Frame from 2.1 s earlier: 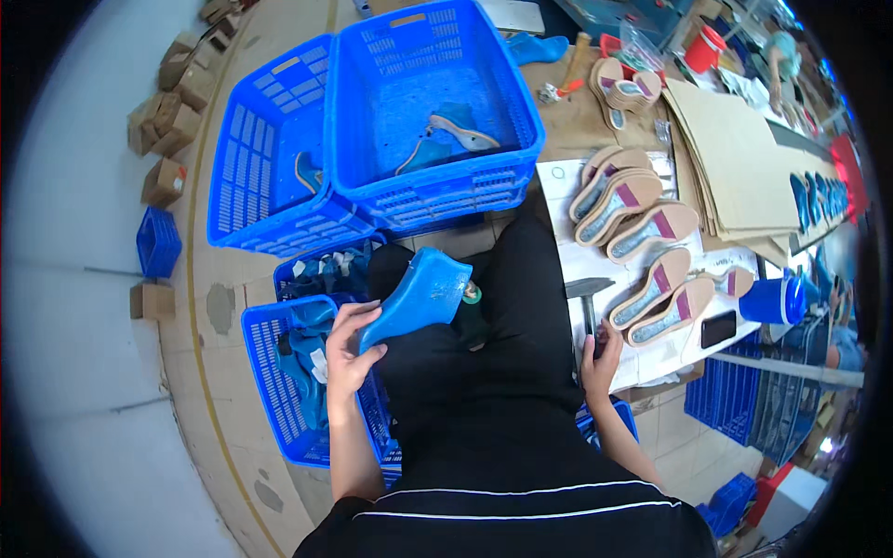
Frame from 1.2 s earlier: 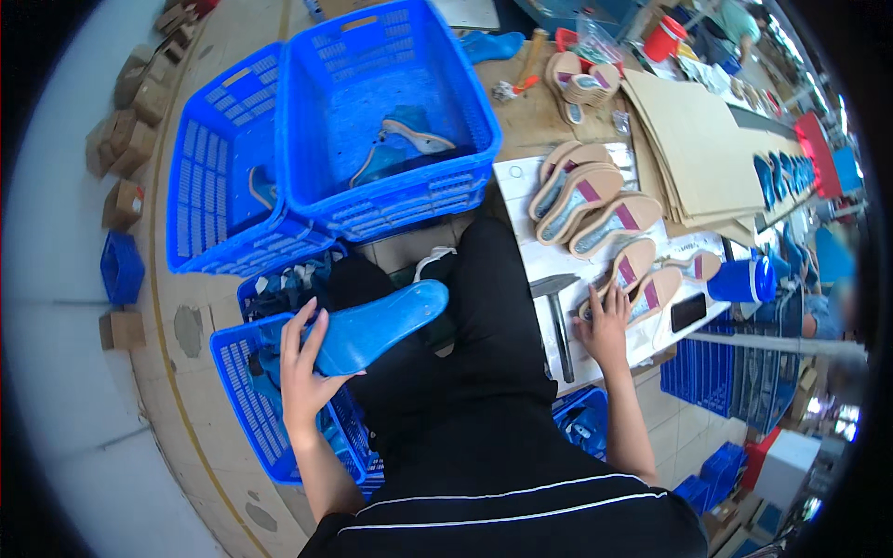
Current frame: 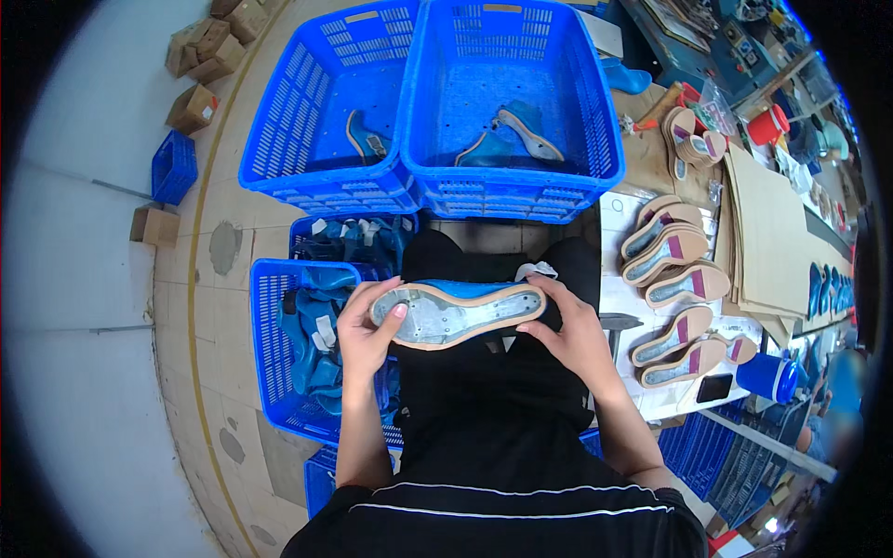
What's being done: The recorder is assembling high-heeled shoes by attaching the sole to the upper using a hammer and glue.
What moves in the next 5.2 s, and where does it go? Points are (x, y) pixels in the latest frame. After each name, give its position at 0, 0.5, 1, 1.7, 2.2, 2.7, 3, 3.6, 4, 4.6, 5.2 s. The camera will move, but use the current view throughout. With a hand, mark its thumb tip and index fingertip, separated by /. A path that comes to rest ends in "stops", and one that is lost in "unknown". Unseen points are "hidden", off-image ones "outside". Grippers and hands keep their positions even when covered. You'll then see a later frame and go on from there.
blue shoe last: (460, 289) (464, 292) (455, 297) (452, 296) (452, 295) (453, 294) (459, 294) (465, 289) (466, 285) (479, 287) (474, 290)
dark metal hammer: (614, 335) (614, 335) (614, 335) (614, 335) (614, 335) (614, 335) (614, 329) (616, 337) (572, 336) (569, 293) (566, 302)
left hand: (405, 307)/(397, 281) (430, 355)/(451, 308) (422, 351)/(445, 313) (428, 355)/(445, 312) (423, 351)/(445, 313) (425, 351)/(445, 312) (424, 355)/(444, 312) (425, 352)/(448, 313) (419, 351)/(446, 312) stops
right hand: (522, 326)/(535, 276) (525, 329)/(536, 282) (523, 332)/(532, 283) (550, 296)/(534, 278) (542, 297)/(530, 282) (534, 324)/(526, 284) (599, 336)/(606, 324) (610, 351)/(608, 354) (555, 358)/(562, 345) (536, 324)/(541, 288) (533, 324)/(542, 302)

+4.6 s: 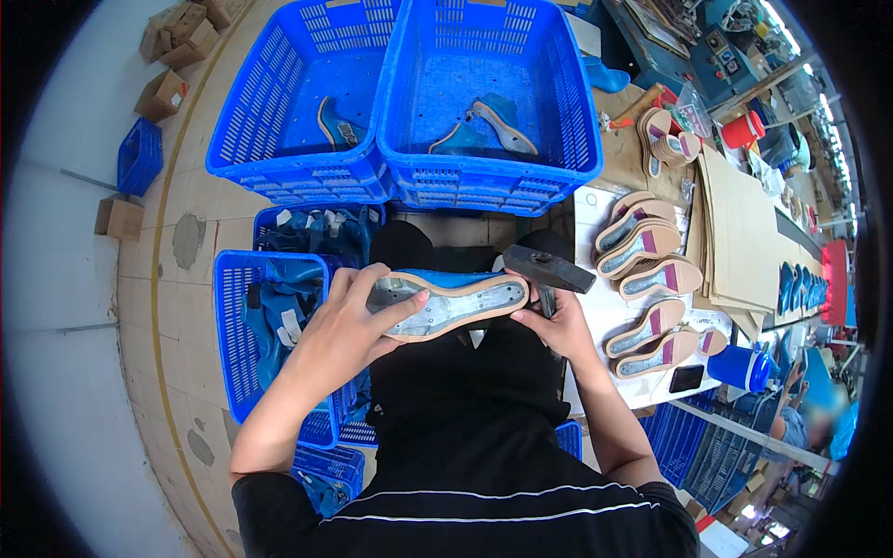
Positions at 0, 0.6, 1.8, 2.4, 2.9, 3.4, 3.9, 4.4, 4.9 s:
blue shoe last: (449, 279) (446, 281) (446, 280) (444, 276) (450, 277) (486, 170) (441, 115) stops
tan-edged gray sole: (446, 307) (444, 309) (446, 308) (443, 304) (440, 307) (440, 105) (442, 116) stops
dark metal hammer: (547, 283) (543, 293) (788, 368) (574, 286) (564, 274) (602, 289) (588, 330) (602, 311) (590, 317)
left hand: (396, 339)/(425, 303) (391, 344)/(425, 305) (397, 346)/(422, 303) (399, 340)/(421, 299) (387, 318)/(386, 299) (468, 108)/(429, 128) (458, 109)/(437, 110) (301, 313)/(296, 315) (291, 318)/(297, 324)
right hand: (513, 315)/(517, 278) (509, 315)/(518, 293) (753, 399)/(716, 352) (535, 313)/(547, 310) (524, 305)/(543, 296) (587, 302)/(583, 315) (577, 336)/(578, 350) (588, 325)/(606, 314) (459, 386)/(382, 330)

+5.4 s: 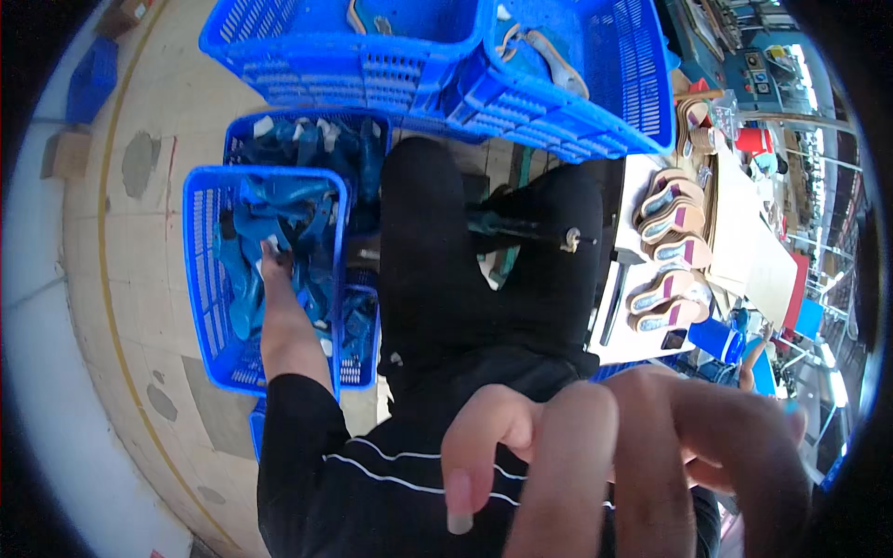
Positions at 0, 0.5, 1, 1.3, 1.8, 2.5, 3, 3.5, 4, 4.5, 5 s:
blue shoe last: (258, 237) (244, 251) (359, 242) (593, 277) (518, 191) (620, 184) (660, 201) (647, 191) (599, 207) (576, 269) (582, 277)
tan-edged gray sole: (682, 252) (682, 252) (682, 252) (682, 252) (682, 252) (682, 252) (682, 252) (682, 252) (686, 249) (599, 243) (576, 254)
left hand: (258, 239)/(267, 238) (246, 252)/(255, 250) (344, 333)/(366, 306) (571, 335)/(573, 244) (510, 185)/(526, 145) (632, 218)/(599, 177) (651, 233)/(645, 185) (639, 223)/(639, 145) (606, 192)/(616, 138) (503, 238)/(471, 167) (538, 270)/(537, 205)
right hand: (736, 479)/outside (770, 389)/(701, 441) (494, 383)/(497, 253) (592, 348)/(637, 253) (658, 284)/(659, 261) (651, 286)/(653, 273) (666, 263)/(668, 256) (651, 260)/(670, 246) (665, 269)/(677, 245) (644, 289)/(663, 235) (611, 275)/(627, 229)

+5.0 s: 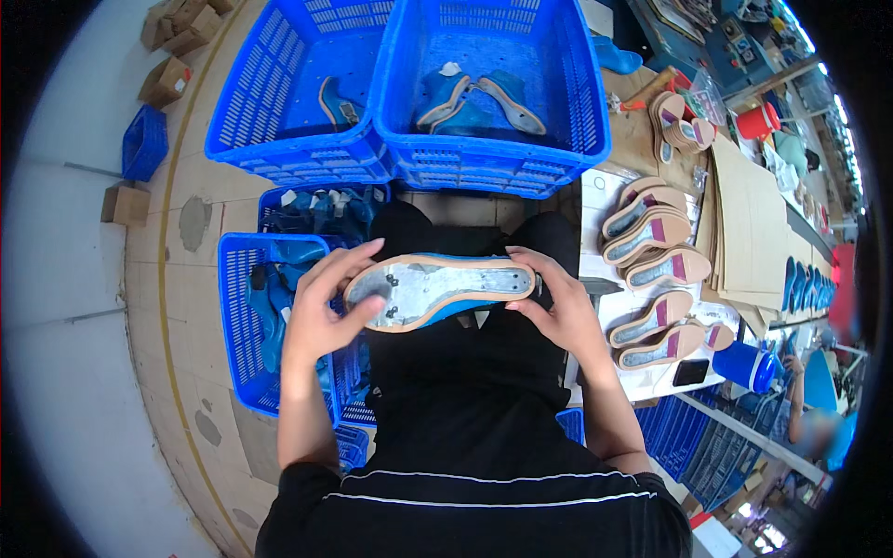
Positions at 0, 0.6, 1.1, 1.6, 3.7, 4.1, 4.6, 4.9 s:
dark metal hammer: (599, 287) (599, 287) (599, 287) (599, 287) (548, 325) (555, 301) (554, 315) (594, 297)
tan-edged gray sole: (438, 286) (457, 284) stops
left hand: (385, 301)/(377, 249) (403, 332)/(439, 299) (403, 331)/(438, 294) (397, 334)/(435, 297) (395, 337)/(428, 298) (396, 333)/(436, 296) stops
right hand: (510, 305)/(518, 255) (511, 310)/(513, 260) (537, 281)/(518, 252) (531, 277)/(508, 254) (550, 344)/(557, 334) (554, 328)/(556, 329) (554, 344)/(557, 351) (558, 313)/(561, 329)

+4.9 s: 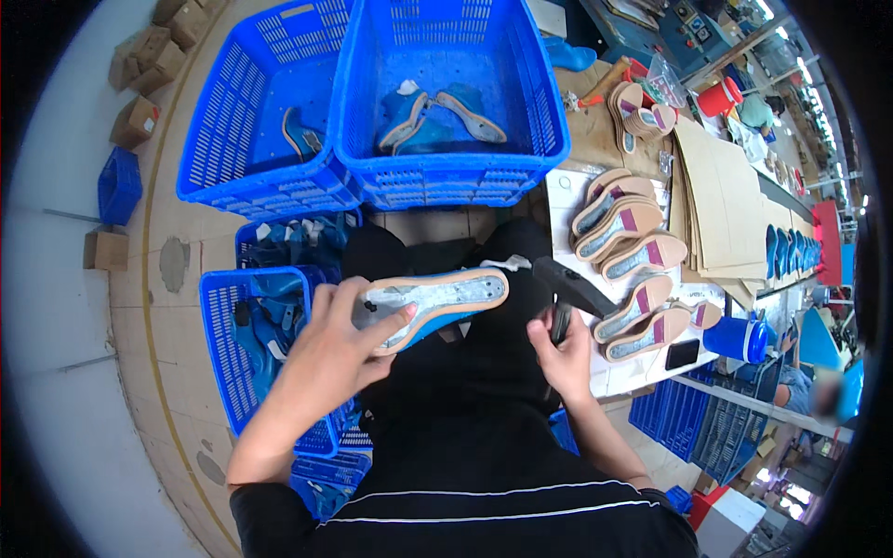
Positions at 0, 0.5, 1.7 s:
dark metal hammer: (568, 297) (548, 248) (599, 303)
blue shoe last: (437, 324) (443, 331) (277, 153)
tan-edged gray sole: (428, 300) (411, 305) (266, 140)
left hand: (381, 357)/(413, 316) (382, 349)/(336, 305) (248, 203)/(232, 196)
right hand: (535, 318)/(540, 332) (507, 283)/(527, 281) (584, 311)/(589, 322)

